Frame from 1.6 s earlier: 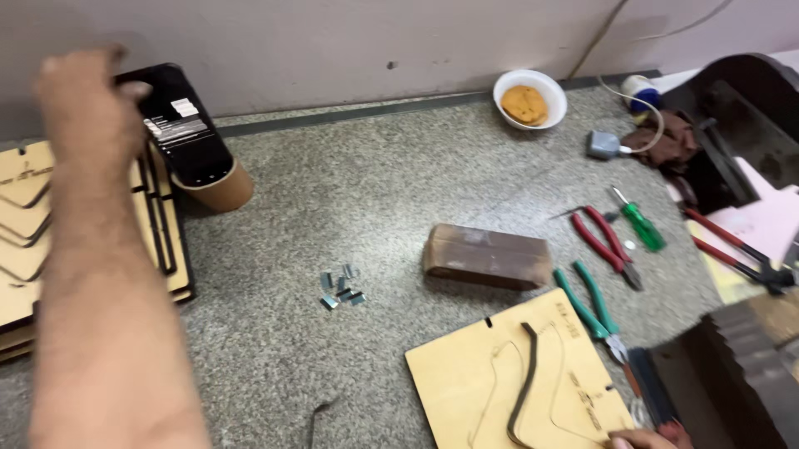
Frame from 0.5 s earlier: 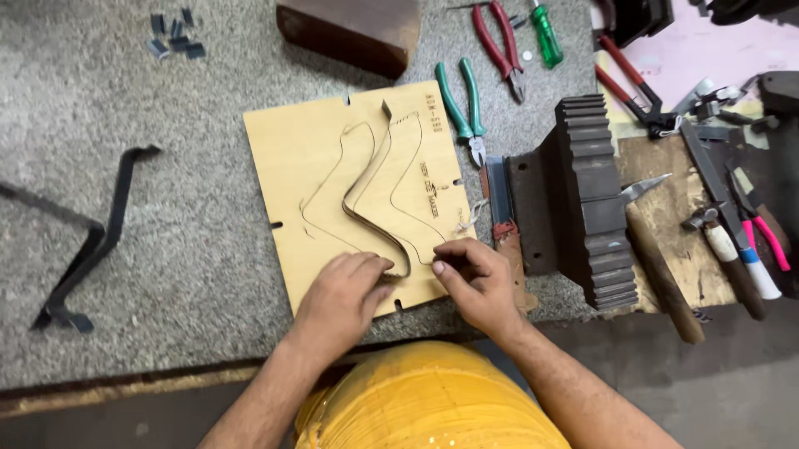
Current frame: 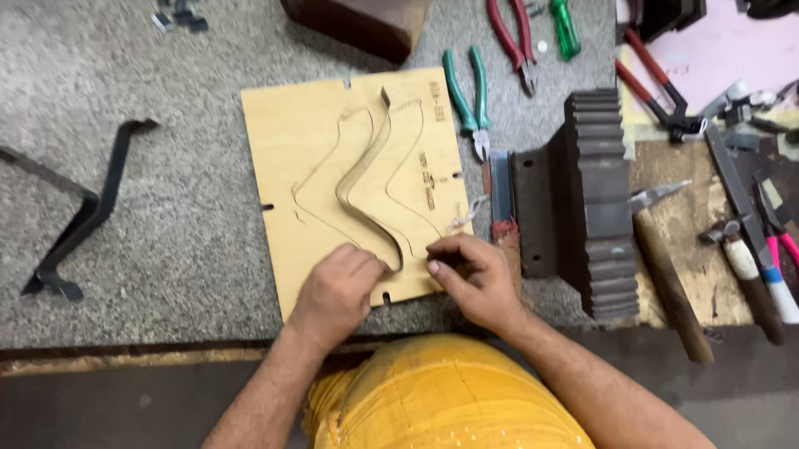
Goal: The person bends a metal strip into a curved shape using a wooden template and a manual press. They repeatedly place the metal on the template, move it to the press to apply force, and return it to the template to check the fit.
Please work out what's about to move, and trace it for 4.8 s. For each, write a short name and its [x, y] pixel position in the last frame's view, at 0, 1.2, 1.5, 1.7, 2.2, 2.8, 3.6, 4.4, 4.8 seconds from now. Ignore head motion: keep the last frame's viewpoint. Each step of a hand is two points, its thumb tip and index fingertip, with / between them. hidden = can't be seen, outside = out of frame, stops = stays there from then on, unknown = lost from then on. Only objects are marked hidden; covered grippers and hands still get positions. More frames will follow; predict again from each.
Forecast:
curved steel strip: [340, 195] [336, 202] [336, 201] [337, 200] [341, 204] [348, 210] [343, 205] [346, 220] [359, 234]
wooden template board: [358, 197] [338, 177] [343, 169] stops
left hand: [375, 275]/[383, 272] [369, 283]/[371, 279] [371, 283]/[371, 280] [369, 285]/[372, 279] [371, 284]/[368, 281] [317, 194]/[324, 181] [325, 192]/[336, 177] [330, 204]/[334, 183] [347, 221]/[340, 183]
right hand: [433, 266]/[432, 250] [410, 254]/[409, 244] [411, 251]/[410, 242] [406, 252]/[406, 243] [395, 252]/[398, 243] [398, 253]/[401, 246] [396, 260]/[402, 247] [402, 273]/[407, 266] [400, 266]/[407, 259]

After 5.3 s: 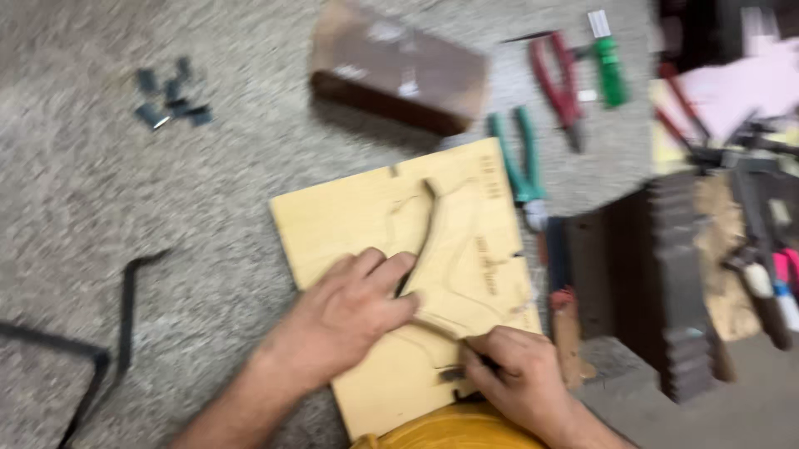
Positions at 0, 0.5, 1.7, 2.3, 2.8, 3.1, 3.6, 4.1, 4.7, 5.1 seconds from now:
curved steel strip: [402, 306] [519, 392] outside [763, 314] [753, 315] [750, 317] [754, 315] outside outside outside
large wooden-handled hammer: hidden [722, 301] [762, 447] [760, 380] [760, 364] [749, 362] [739, 355] [791, 383] [594, 300] [674, 279]
left hand: [387, 321]/[410, 302] [453, 412]/[456, 398] outside [754, 312]/[749, 307] [744, 313]/[744, 307] [741, 311]/[744, 308] [747, 314]/[746, 309] [788, 326]/[791, 322] outside outside
right hand: [466, 355]/[470, 346] [734, 330]/[726, 324] outside outside outside outside outside outside [653, 351]/[651, 310] [746, 352]/[765, 330]

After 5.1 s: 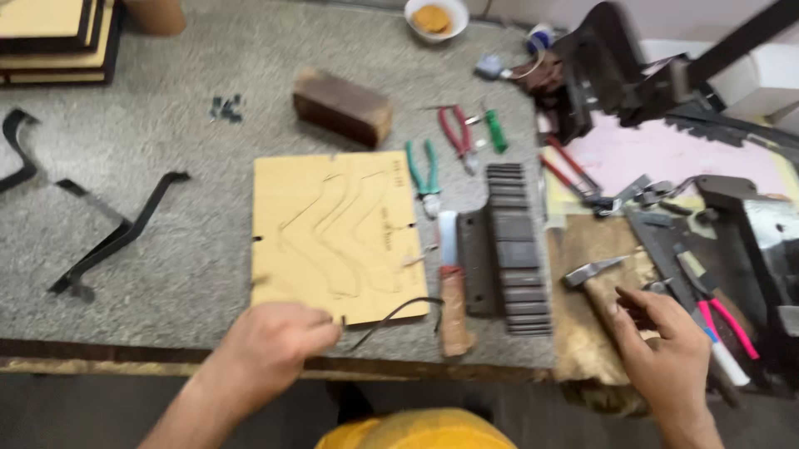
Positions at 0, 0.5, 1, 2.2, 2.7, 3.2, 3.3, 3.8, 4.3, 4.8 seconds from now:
curved steel strip: [350, 348] [324, 268] [315, 244] [304, 233] [305, 237] [310, 242] [312, 243] [310, 244] [310, 248] [354, 241]
left hand: [311, 334]/[328, 328] [269, 286]/[271, 272] [298, 311]/[299, 296] [321, 300]/[324, 293] [317, 300]/[324, 298] [317, 305]/[326, 296] [316, 299]/[323, 286] [294, 247]/[310, 228] [295, 254]/[309, 235] [343, 242]/[351, 243]
right hand: [609, 311]/[618, 292] [393, 336]/[383, 306] [344, 316]/[347, 309] [372, 295]/[374, 275] [349, 279]/[355, 265] [334, 272]/[340, 269] [336, 273]/[341, 270] [335, 276]/[342, 273] [336, 279]/[343, 276] [365, 269]/[368, 261]

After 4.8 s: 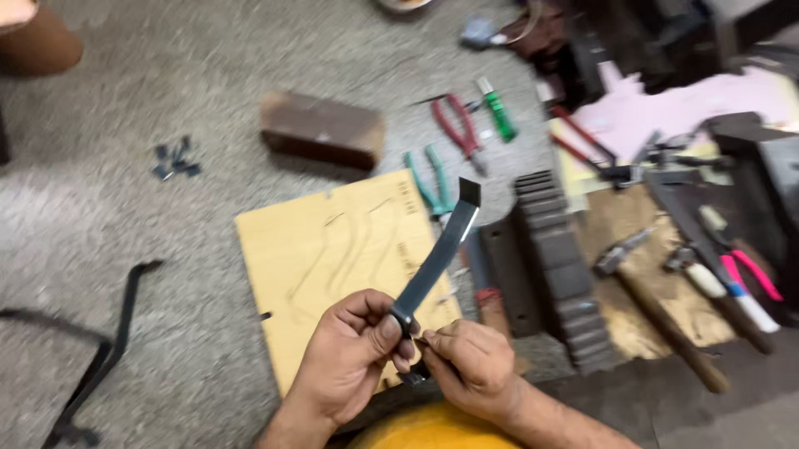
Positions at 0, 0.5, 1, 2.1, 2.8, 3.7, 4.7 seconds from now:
curved steel strip: [403, 314] [746, 289] [763, 175] [749, 177] [749, 174] outside [345, 280]
left hand: [394, 322]/[401, 317] [732, 299]/[728, 284] [750, 175]/[758, 168] [736, 180]/[746, 173] [730, 181]/[741, 176] outside [348, 295]/[322, 272]
right hand: [424, 343]/[430, 339] outside outside outside outside outside [543, 374]/[550, 354]

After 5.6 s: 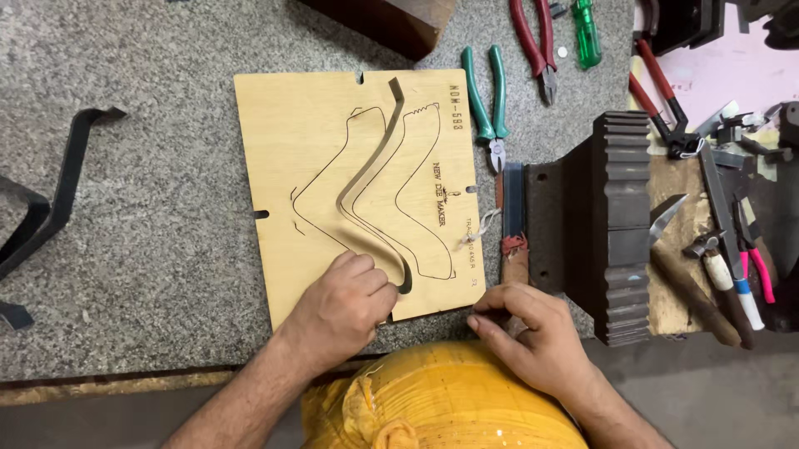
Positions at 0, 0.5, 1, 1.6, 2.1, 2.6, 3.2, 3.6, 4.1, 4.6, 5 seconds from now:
curved steel strip: [342, 206] [344, 202] [347, 210] [345, 220] [342, 230] [344, 230] [353, 230] [348, 218] [348, 218] [348, 218] [337, 257]
wooden template board: [362, 200] [362, 200] [362, 200] [362, 200] [362, 200] [362, 200] [362, 200] [370, 202] [372, 218] [337, 254] [347, 248]
left hand: [378, 301]/[379, 306] [374, 303]/[378, 306] [378, 306]/[379, 306] [329, 221]/[334, 187] [323, 215]/[334, 194] [323, 212]/[334, 191] [313, 187]/[317, 172] [304, 162]/[281, 73] [286, 217]/[238, 119] [275, 335]/[180, 300] [406, 273]/[404, 255]
right hand: [475, 321]/[482, 306] [461, 311]/[468, 298] [390, 257]/[400, 253] [391, 263]/[400, 259] [392, 270]/[402, 265] [390, 268]/[401, 262] [396, 268]/[405, 262] [455, 279]/[463, 271] [464, 296]/[477, 288] [467, 235]/[468, 220] [463, 240]/[458, 230]

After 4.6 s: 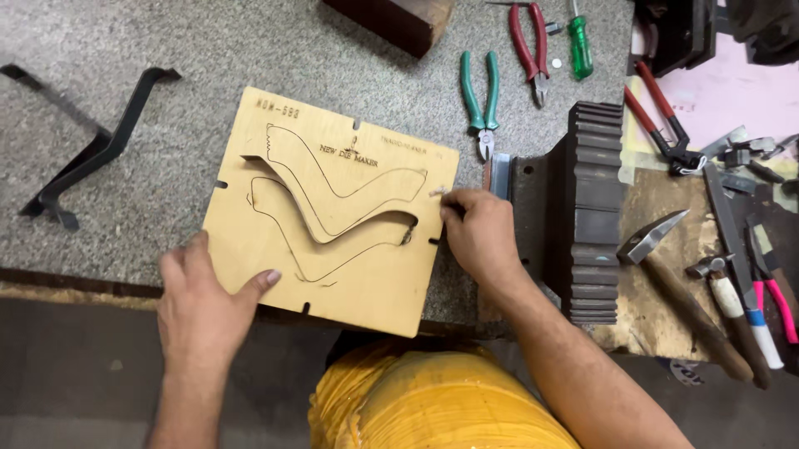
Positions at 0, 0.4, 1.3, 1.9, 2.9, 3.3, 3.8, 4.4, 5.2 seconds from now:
curved steel strip: [321, 243] [335, 227] [348, 243] [349, 245] [356, 255] [357, 256] [358, 253] [362, 256] [364, 257]
left hand: [271, 275]/[199, 231] [386, 228]/[386, 214] [392, 227]/[392, 228] [396, 229]/[397, 229] [282, 174]/[300, 172] [278, 171]/[284, 174] [274, 173]/[284, 174] [281, 174]/[279, 184] [323, 225]/[318, 227]
right hand: [446, 207]/[448, 195] [439, 207]/[437, 201] [433, 207]/[434, 208] [422, 212]/[417, 200] [422, 214]/[420, 202] [431, 212]/[420, 204] stops

